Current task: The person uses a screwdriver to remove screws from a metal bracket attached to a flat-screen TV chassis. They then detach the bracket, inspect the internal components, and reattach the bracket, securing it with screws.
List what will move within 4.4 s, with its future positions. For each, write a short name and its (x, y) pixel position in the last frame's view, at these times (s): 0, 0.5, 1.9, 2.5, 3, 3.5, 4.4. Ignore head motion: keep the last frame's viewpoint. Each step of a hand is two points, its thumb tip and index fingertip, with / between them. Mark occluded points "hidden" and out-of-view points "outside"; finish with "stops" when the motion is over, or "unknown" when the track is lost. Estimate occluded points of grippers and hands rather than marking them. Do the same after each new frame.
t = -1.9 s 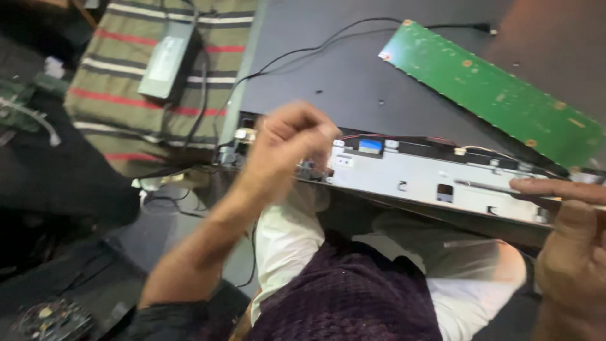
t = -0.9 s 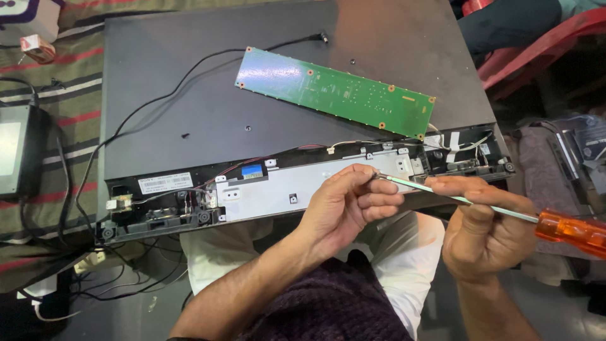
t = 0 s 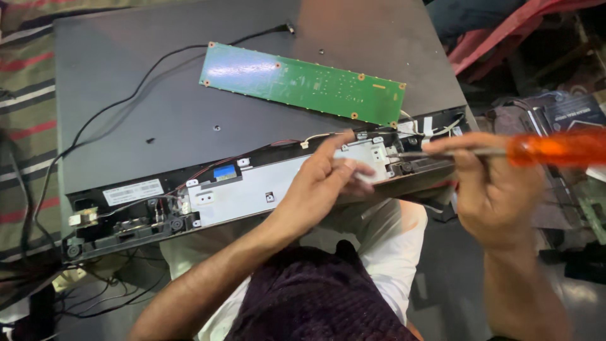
orange-handled screwdriver: (509, 152) (456, 125) (432, 125) (432, 122) (435, 125) (430, 124) (435, 121)
left hand: (351, 164)/(351, 132) (354, 183)/(363, 131) (391, 155)/(396, 150) (397, 154)/(398, 148) (401, 154)/(392, 154) (403, 154)/(393, 153) (410, 150)/(398, 150)
right hand: (458, 145)/(440, 147) (420, 130)/(415, 129) (404, 137)/(401, 130) (404, 134)/(400, 131) (471, 118)/(482, 68) (475, 91)/(481, 39) (453, 70)/(472, 21)

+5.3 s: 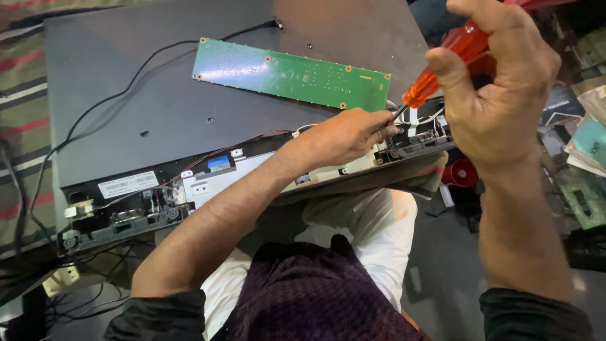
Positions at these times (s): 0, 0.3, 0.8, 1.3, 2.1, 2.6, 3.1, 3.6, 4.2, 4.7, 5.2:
orange-handled screwdriver: (414, 98) (414, 100) (416, 109) (409, 113) (409, 110) (407, 113) (413, 108) stops
right hand: (436, 42)/(458, 10) (439, 47)/(455, 21) (442, 50)/(456, 18) (448, 65)/(447, 40) (428, 67)/(443, 53) (422, 81)/(433, 73) (431, 68)/(441, 61) (440, 52)/(452, 48) (429, 73)/(432, 76) (440, 66)/(433, 72) (453, 47)/(441, 55)

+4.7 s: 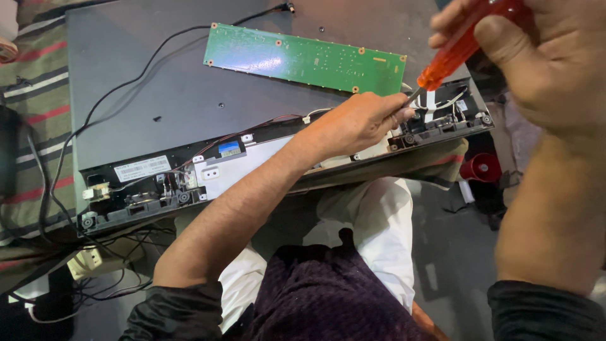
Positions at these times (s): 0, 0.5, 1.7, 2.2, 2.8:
orange-handled screwdriver: (428, 81) (427, 79) (421, 79) (354, 65) (9, 157)
left hand: (410, 112)/(398, 115) (410, 112)/(401, 115) (401, 117)/(397, 115) (332, 118)/(325, 113) (47, 225)/(49, 216)
right hand: (458, 23)/(451, 34) outside/(459, 13) outside/(475, 5) outside outside/(3, 110)

